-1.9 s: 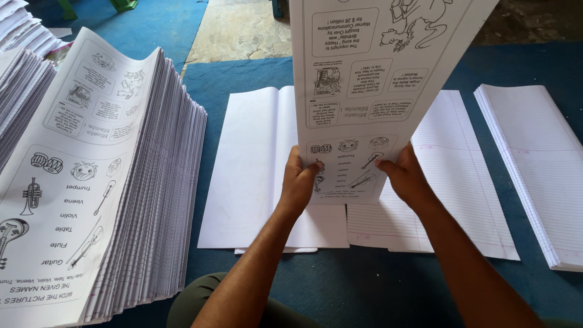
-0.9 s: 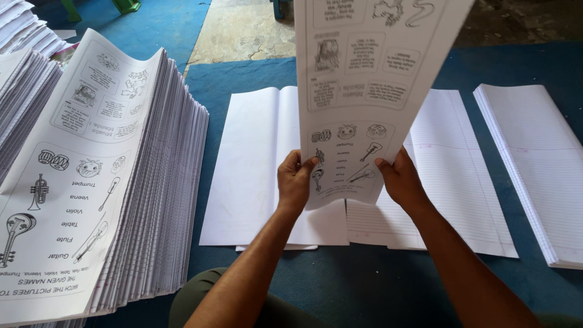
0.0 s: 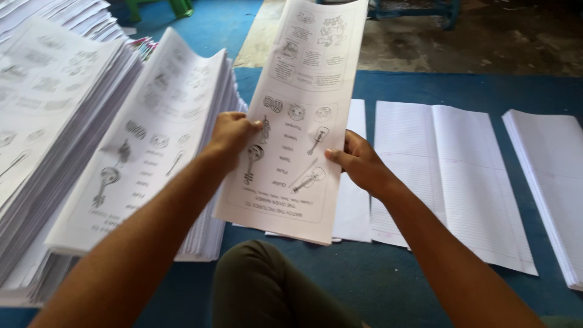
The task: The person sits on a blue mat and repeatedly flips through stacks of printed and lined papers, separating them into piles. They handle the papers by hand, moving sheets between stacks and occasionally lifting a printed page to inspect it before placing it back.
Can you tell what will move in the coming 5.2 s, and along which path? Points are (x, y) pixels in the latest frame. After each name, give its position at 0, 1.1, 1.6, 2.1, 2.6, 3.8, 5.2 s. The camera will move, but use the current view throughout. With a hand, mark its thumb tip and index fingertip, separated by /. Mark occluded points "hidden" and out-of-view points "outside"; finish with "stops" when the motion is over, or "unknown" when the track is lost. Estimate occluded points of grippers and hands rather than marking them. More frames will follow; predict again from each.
folded printed booklet with instrument pictures: (297, 114) (186, 135) (186, 138) (181, 136) (184, 136) (155, 127) (155, 127)
left hand: (261, 121)/(262, 125) (162, 140)/(152, 123) (161, 143)/(148, 143) (147, 146)/(140, 147) (164, 153)/(163, 122) (305, 161)/(312, 146) (349, 226)/(346, 227)
right hand: (327, 152)/(323, 143) (229, 155)/(239, 139) (221, 163)/(249, 136) (209, 165)/(242, 130) (218, 166)/(250, 137) (382, 153)/(382, 163) (377, 240)/(396, 227)

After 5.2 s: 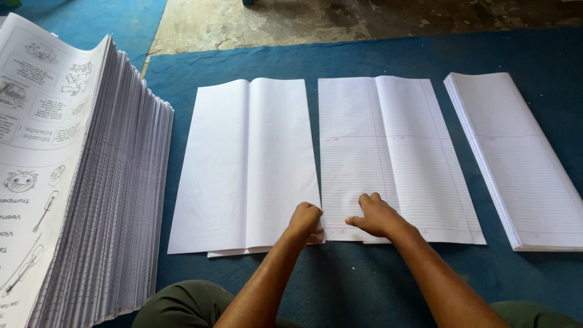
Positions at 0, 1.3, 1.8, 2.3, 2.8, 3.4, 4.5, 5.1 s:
folded bunch of lined sheets: (515, 155) (515, 155) (515, 155) (515, 155) (515, 155) (505, 153) (504, 154) (513, 138)
left hand: (318, 211)/(315, 211) (322, 195)/(322, 198) (316, 194)/(307, 183) (312, 201)/(311, 202) (304, 209)/(302, 206) (302, 210)/(301, 207) (305, 210)/(304, 208) (307, 209)/(306, 207)
right hand: (347, 221)/(363, 203) (347, 212)/(352, 215) (329, 214)/(350, 217) (403, 186)/(417, 187) (459, 202)/(487, 192) (489, 204)/(490, 196) (473, 203)/(492, 193) (501, 170)/(509, 168)

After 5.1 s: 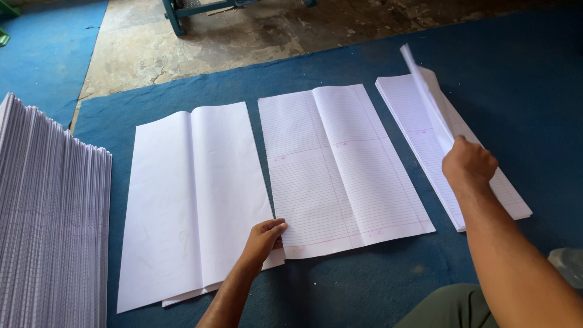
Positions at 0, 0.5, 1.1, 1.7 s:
folded bunch of lined sheets: (446, 128) (416, 128) (371, 148) (376, 156)
right hand: (454, 154)/(460, 150) (439, 141)/(443, 120) (397, 158)/(398, 144) (408, 168)/(412, 156)

